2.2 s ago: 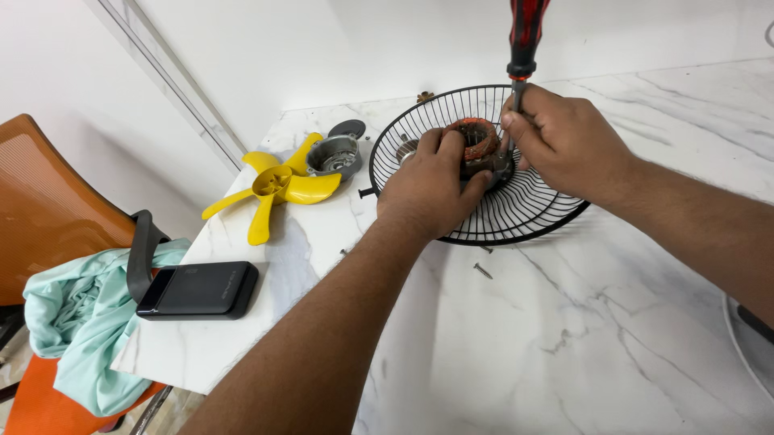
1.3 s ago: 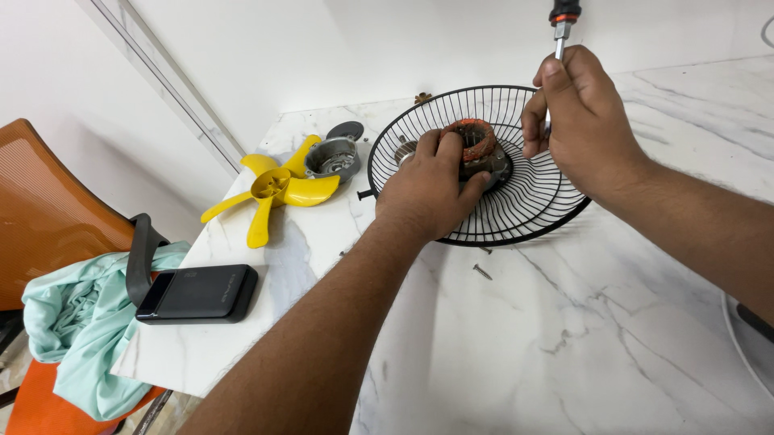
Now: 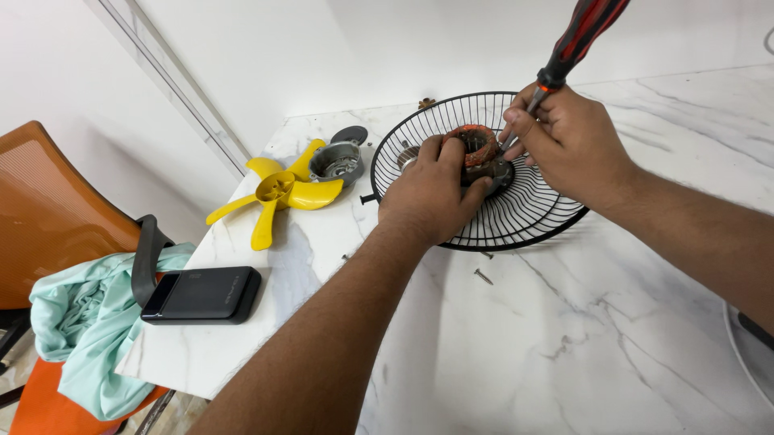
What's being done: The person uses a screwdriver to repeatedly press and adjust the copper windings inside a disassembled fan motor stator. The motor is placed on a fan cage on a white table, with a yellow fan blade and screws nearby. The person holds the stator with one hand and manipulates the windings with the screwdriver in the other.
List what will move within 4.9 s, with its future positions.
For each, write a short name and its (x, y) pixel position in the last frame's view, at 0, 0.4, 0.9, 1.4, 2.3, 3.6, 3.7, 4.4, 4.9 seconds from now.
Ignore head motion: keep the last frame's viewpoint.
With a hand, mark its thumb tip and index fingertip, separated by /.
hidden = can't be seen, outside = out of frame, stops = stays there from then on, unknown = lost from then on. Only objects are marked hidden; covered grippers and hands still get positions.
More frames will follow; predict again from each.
red and black screwdriver: (548, 82) (549, 80) (547, 80) (534, 80) (521, 68) (519, 73) (526, 73) (520, 74) (502, 70)
right hand: (510, 114)/(513, 118) (517, 109)/(517, 115) (515, 114)/(517, 119) (512, 122)/(508, 87) (509, 86)/(495, 102) (507, 111)/(524, 65) (505, 112)/(526, 63) (501, 118)/(526, 69) (498, 128)/(505, 117)

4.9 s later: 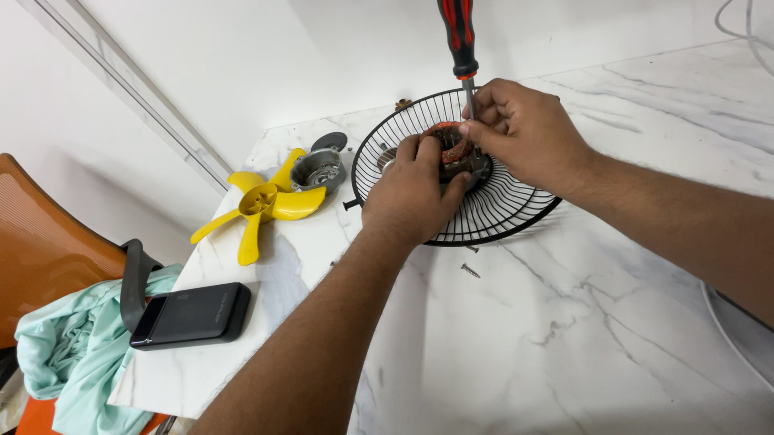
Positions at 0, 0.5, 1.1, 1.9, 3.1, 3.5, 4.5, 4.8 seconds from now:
red and black screwdriver: (466, 73) (466, 68) (474, 69) (487, 52) (524, 51) (515, 53) (557, 50) (558, 50)
left hand: (463, 180)/(431, 153) (465, 178)/(432, 154) (463, 180)/(429, 155) (470, 163)/(434, 144) (486, 175)/(437, 120) (481, 175)/(435, 121) (488, 183)/(428, 113) (491, 187)/(427, 112)
right hand: (467, 128)/(473, 117) (470, 130)/(475, 117) (474, 130)/(480, 116) (474, 113)/(484, 92) (495, 117)/(505, 110) (497, 114)/(499, 106) (521, 83)/(520, 93) (519, 84)/(520, 92)

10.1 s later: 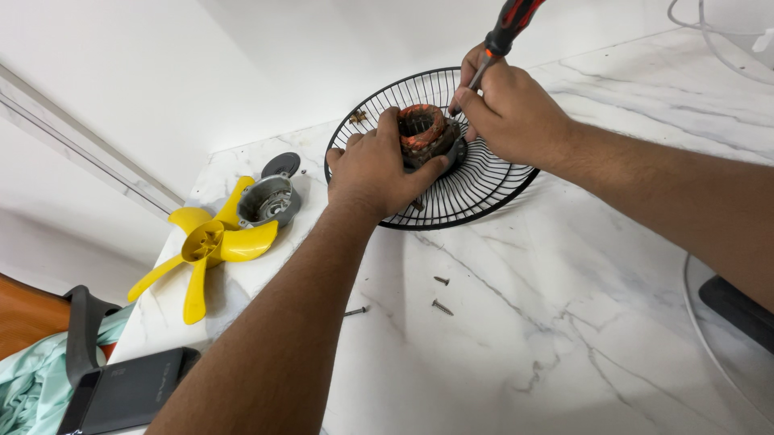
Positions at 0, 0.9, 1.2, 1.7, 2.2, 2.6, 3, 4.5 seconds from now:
right hand: (460, 92)/(466, 88) (466, 84)/(473, 80) (461, 93)/(468, 87) (460, 88)/(467, 85) (462, 86)/(467, 83) (461, 89)/(466, 86) (460, 85)/(464, 85) (467, 68)/(465, 80)

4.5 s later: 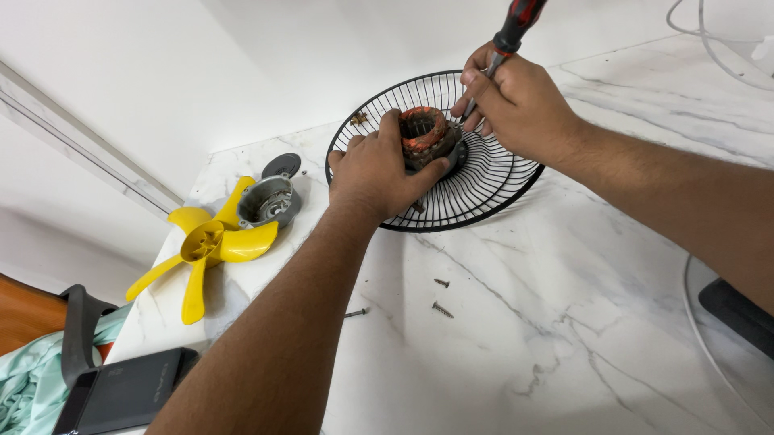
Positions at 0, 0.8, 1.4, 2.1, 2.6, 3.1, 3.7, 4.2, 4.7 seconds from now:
red and black screwdriver: (505, 45) (505, 47) (504, 52) (501, 52) (503, 48) (489, 42) (467, 31) (479, 31) (486, 30)
right hand: (470, 70)/(467, 83) (474, 67)/(468, 88) (472, 66)/(466, 88) (470, 70)/(466, 88) (467, 75)/(469, 82) (464, 92)/(468, 76) (458, 96)/(462, 83) (468, 85)/(462, 78) (476, 72)/(462, 76)

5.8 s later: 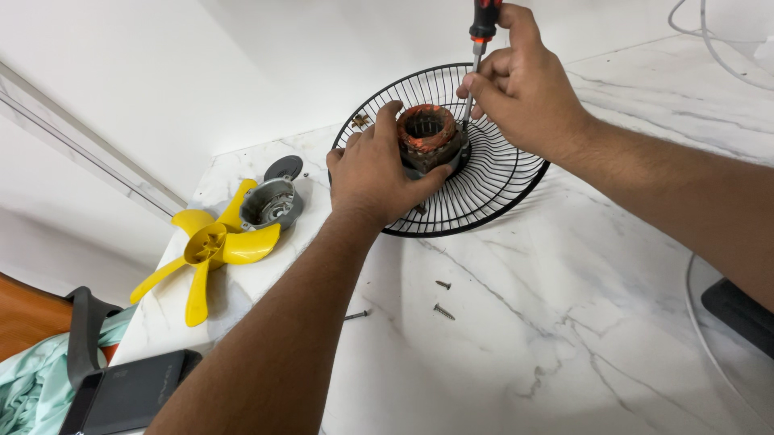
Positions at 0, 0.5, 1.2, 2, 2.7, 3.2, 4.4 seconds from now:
red and black screwdriver: (481, 36) (507, 36) (527, 41) (527, 38) (530, 35) (525, 37) (529, 31)
left hand: (448, 176)/(394, 107) (441, 179)/(391, 99) (446, 176)/(397, 126) (443, 175)/(395, 115) (440, 172)/(390, 125) stops
right hand: (473, 74)/(488, 18) (501, 43)/(499, 37) (505, 32)/(519, 33) (515, 36)/(515, 35) (519, 33)/(516, 28) (511, 33)/(516, 21) (522, 30)/(515, 22)

